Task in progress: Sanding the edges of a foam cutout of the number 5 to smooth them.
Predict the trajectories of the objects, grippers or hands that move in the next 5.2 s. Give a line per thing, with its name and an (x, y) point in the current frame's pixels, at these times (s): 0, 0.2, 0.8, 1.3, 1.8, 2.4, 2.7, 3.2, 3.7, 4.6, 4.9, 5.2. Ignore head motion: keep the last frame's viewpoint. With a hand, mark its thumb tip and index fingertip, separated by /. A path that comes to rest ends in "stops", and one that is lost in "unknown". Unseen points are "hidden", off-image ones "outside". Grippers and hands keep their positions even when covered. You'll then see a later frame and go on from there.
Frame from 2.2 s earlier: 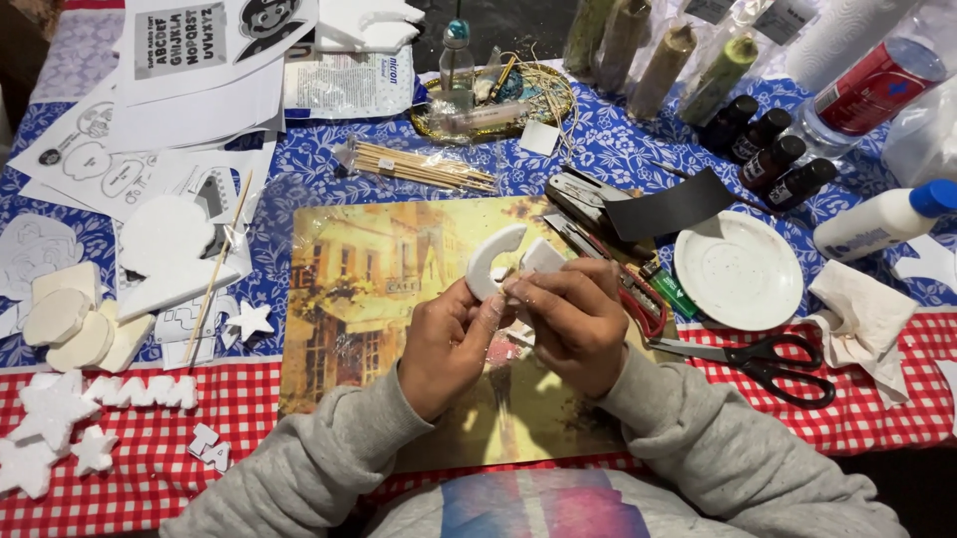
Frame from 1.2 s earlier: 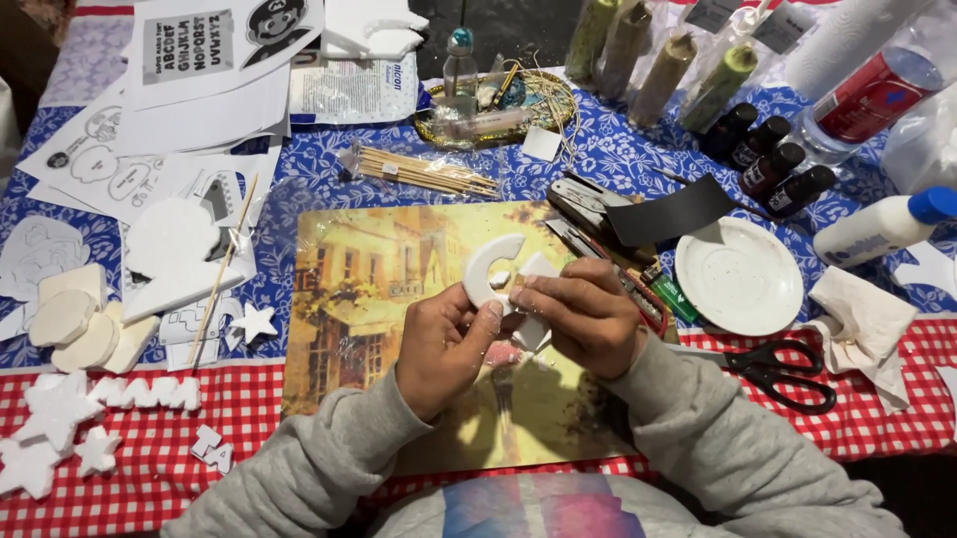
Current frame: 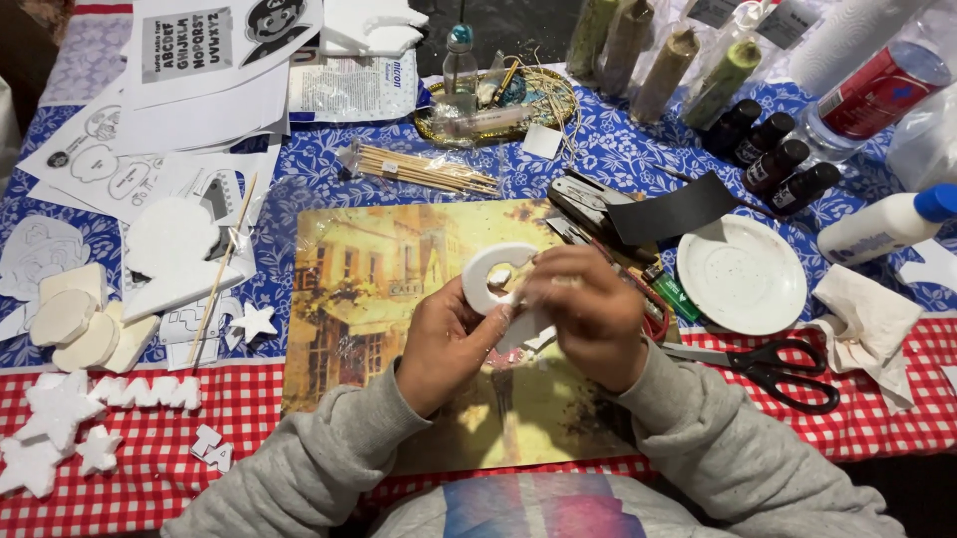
white foam number 5: (504, 297) (504, 298) (504, 301) (505, 299) (502, 295) (500, 281) (515, 285) (505, 278) (500, 295) (479, 229) (490, 257) (480, 257)
small dark sandpaper piece: hidden hidden hidden hidden hidden hidden (579, 240) (531, 305) (517, 313) (547, 259) (535, 273) (523, 287)
left hand: (506, 311)/(511, 285) (506, 308)/(513, 293) (508, 313)/(514, 294) (508, 311)/(514, 293) (511, 312)/(510, 291) (506, 314)/(500, 282) (507, 301)/(517, 280) (495, 288)/(487, 267) (449, 261)/(453, 237) (482, 282)/(474, 241) (505, 302)/(501, 262) (505, 306)/(520, 299)
right hand: (553, 305)/(528, 289) (541, 299)/(522, 286) (531, 305)/(520, 285) (533, 303)/(521, 282) (528, 290)/(530, 265) (505, 303)/(500, 288) (577, 251)/(574, 249) (540, 304)/(537, 308) (525, 314)/(525, 313) (558, 262)/(554, 245) (527, 292)/(520, 272) (530, 289)/(527, 266)

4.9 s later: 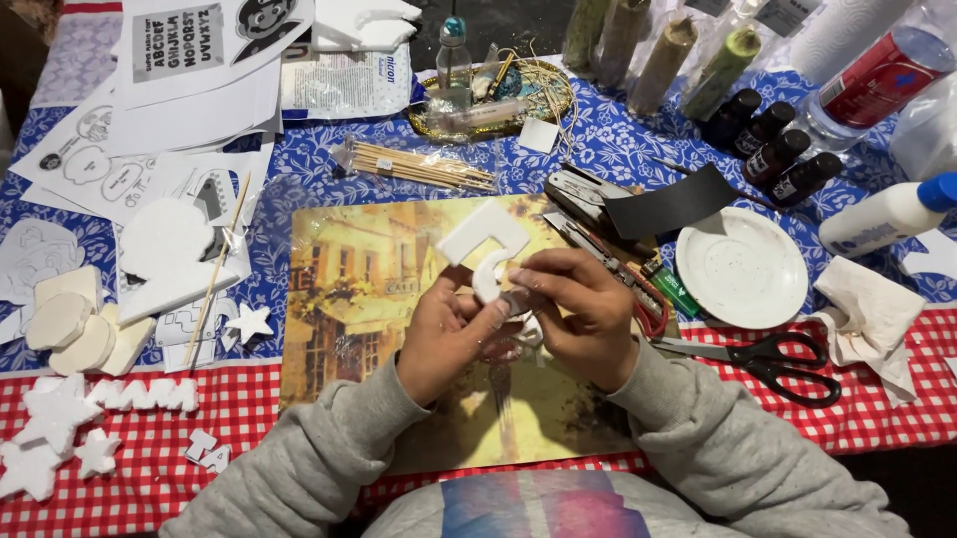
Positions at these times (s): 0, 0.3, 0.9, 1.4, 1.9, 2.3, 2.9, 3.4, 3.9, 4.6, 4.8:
white foam number 5: (486, 257) (476, 258) (495, 273) (496, 272) (489, 266) (490, 268) (470, 245) (505, 262) (495, 281) (496, 286) (498, 291)
small dark sandpaper piece: (530, 273) (518, 288) (527, 290) (512, 284) (509, 278) (508, 278) (543, 263) (549, 271) (531, 278) (520, 281) (517, 281)
left hand: (501, 303)/(498, 262) (502, 307)/(517, 300) (507, 311)/(481, 290) (501, 313)/(485, 284) (496, 306)/(480, 281) (495, 314)/(472, 289) (481, 288)/(485, 269) (486, 302)/(488, 267) (496, 303)/(485, 297) (500, 306)/(480, 296) (503, 308)/(487, 304)
right hand: (522, 293)/(515, 273) (526, 290)/(522, 266) (513, 292)/(502, 291) (513, 296)/(507, 287) (517, 290)/(515, 276) (522, 305)/(505, 288) (557, 270)/(553, 258) (562, 269)/(557, 260) (544, 282)/(534, 262) (524, 313)/(521, 284) (507, 302)/(502, 286)

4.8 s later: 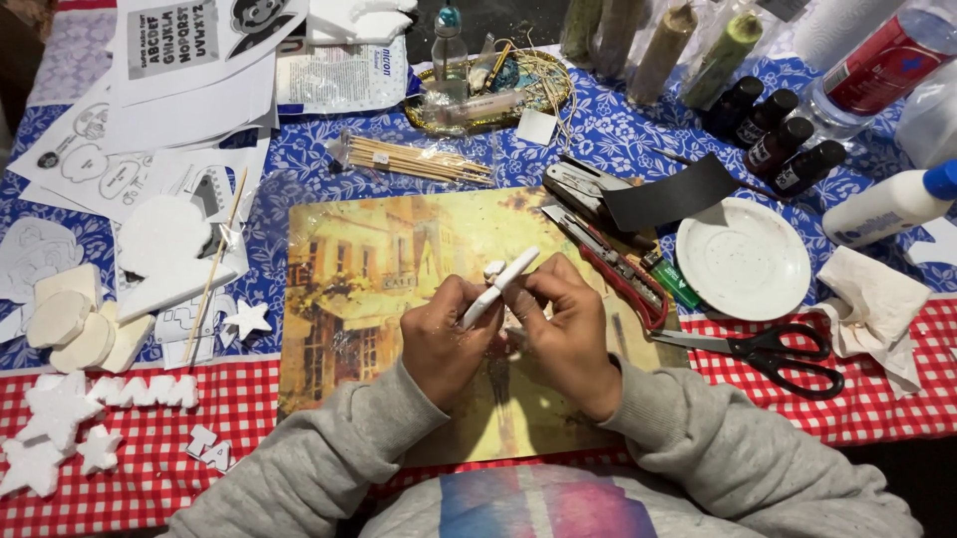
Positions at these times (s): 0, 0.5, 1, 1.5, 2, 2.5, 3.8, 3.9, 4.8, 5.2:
white foam number 5: (496, 285) (496, 279) (487, 278) (481, 273) (477, 276) (491, 283) (486, 275) (482, 273) (484, 280) (495, 284)
left hand: (502, 303)/(486, 299) (499, 297)/(480, 290) (491, 299)/(474, 291) (469, 276)/(480, 279) (458, 272)/(479, 273) (470, 280)/(488, 283) (473, 286)/(477, 282) (468, 285)/(474, 280) (476, 287)/(473, 287) (482, 287)/(476, 282)
right hand: (506, 297)/(500, 281) (509, 288)/(505, 279) (525, 306)/(505, 280) (527, 293)/(493, 268) (553, 283)/(520, 267) (536, 287)/(508, 275) (536, 294)/(514, 270) (516, 298)/(495, 277) (511, 293)/(496, 277) (533, 281)/(515, 270)

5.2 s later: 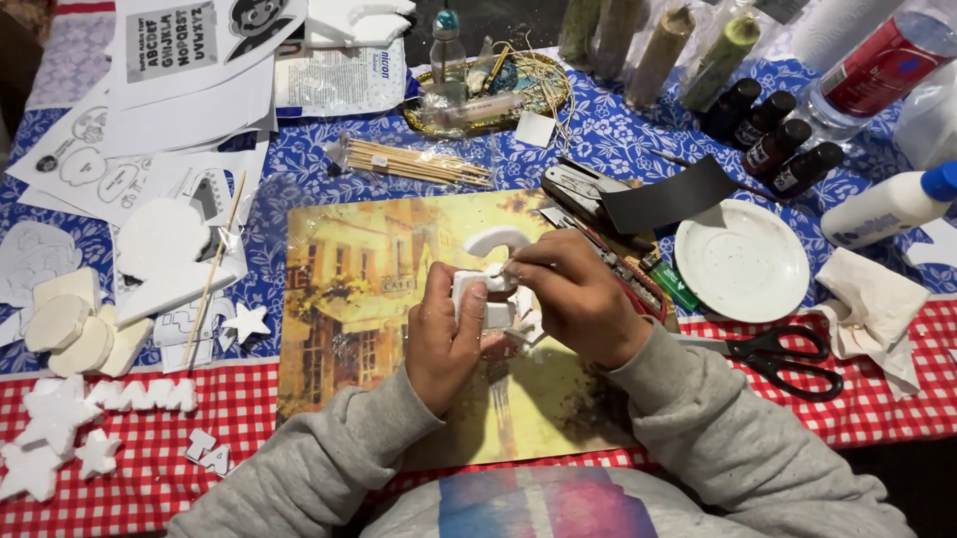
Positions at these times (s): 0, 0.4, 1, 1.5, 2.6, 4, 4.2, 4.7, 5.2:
white foam number 5: (492, 282) (495, 282) (493, 278) (495, 279) (489, 275) (483, 251) (482, 251) (486, 255) (499, 270)
small dark sandpaper piece: (505, 271) (496, 276) (502, 277) (524, 271) (518, 255) (496, 271) (497, 278) (519, 272) (504, 268)
left hand: (479, 286)/(473, 281) (497, 301)/(478, 292) (490, 299)/(474, 289) (489, 292)/(477, 282) (515, 325)/(472, 246) (481, 295)/(473, 267) (480, 294)/(474, 266) (487, 299)/(476, 277) (495, 298)/(486, 291)
right hand: (530, 280)/(512, 268) (508, 287)/(504, 269) (511, 282)/(515, 270) (541, 263)/(542, 260) (528, 264)/(524, 256) (508, 295)/(498, 266) (521, 297)/(508, 270) (521, 275)/(515, 274) (523, 276)/(501, 274)

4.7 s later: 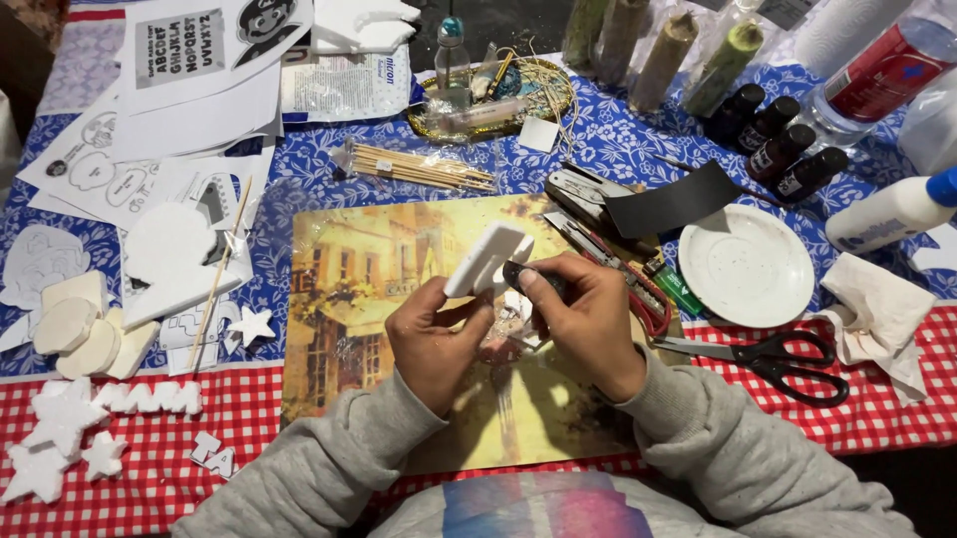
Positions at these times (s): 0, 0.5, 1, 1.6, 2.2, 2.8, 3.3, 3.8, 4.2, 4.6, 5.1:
white foam number 5: (489, 260) (503, 275) (499, 284) (472, 252) (481, 265) (496, 277) (484, 258) (477, 253) (478, 248) (475, 245) (484, 239)
small dark sandpaper piece: (522, 276) (507, 272) (502, 269) (522, 273) (506, 292) (505, 272) (521, 272) (501, 279) (495, 267) stops
left hand: (490, 304)/(479, 282) (498, 303)/(489, 295) (498, 309)/(494, 292) (476, 289)/(467, 280) (482, 290)/(469, 278) (495, 304)/(486, 289) (491, 294)/(486, 280) (480, 288)/(474, 270) (479, 286)/(478, 273) (459, 268)/(463, 259) (477, 274)/(478, 263)
right hand: (524, 280)/(518, 279) (526, 281)/(504, 278) (522, 277)/(502, 279) (535, 279)/(523, 273) (516, 307)/(505, 297) (514, 285)/(499, 281) (527, 284)/(519, 275) (527, 315)/(494, 277) (514, 310)/(492, 274) (569, 260)/(556, 229) (522, 303)/(493, 273)

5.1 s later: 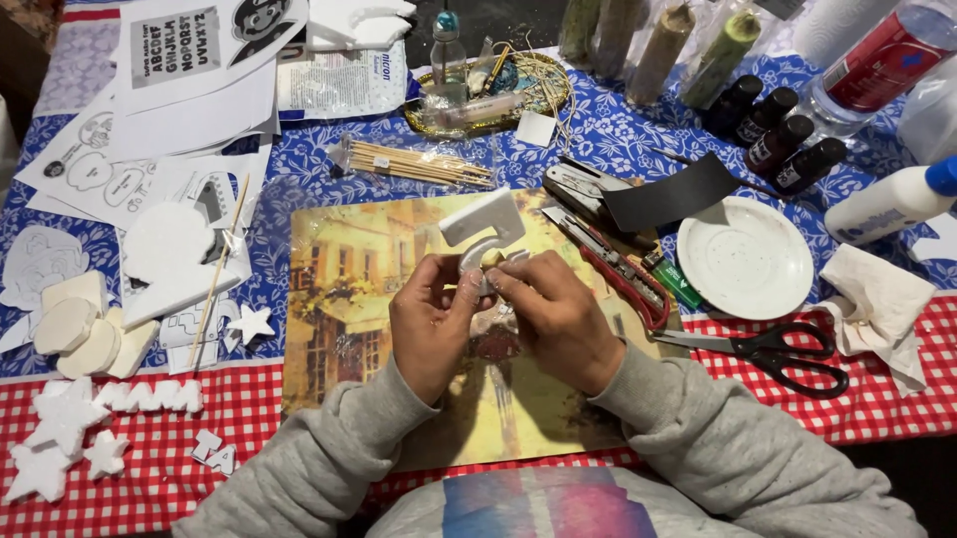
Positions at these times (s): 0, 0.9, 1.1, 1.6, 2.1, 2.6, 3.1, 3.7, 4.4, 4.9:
white foam number 5: (483, 239) (495, 244) (498, 247) (490, 250) (504, 259) (504, 266) stops
small dark sandpaper piece: (490, 269) (515, 272) (516, 264) (515, 284) (496, 283) hidden hidden hidden hidden hidden
left hand: (476, 275)/(477, 263) (484, 276)/(484, 249) (491, 288)/(478, 246) (485, 293)/(459, 259) (492, 302)/(478, 276) (490, 306)/(478, 267) stops
right hand: (521, 302)/(492, 273) (528, 271)/(515, 260) (537, 271)/(526, 260) (541, 286)/(521, 280) (516, 301)/(508, 297) (520, 312)/(509, 305) (511, 320)/(509, 306) (501, 324)/(505, 304) (506, 321)/(505, 304) (519, 315)/(514, 305)

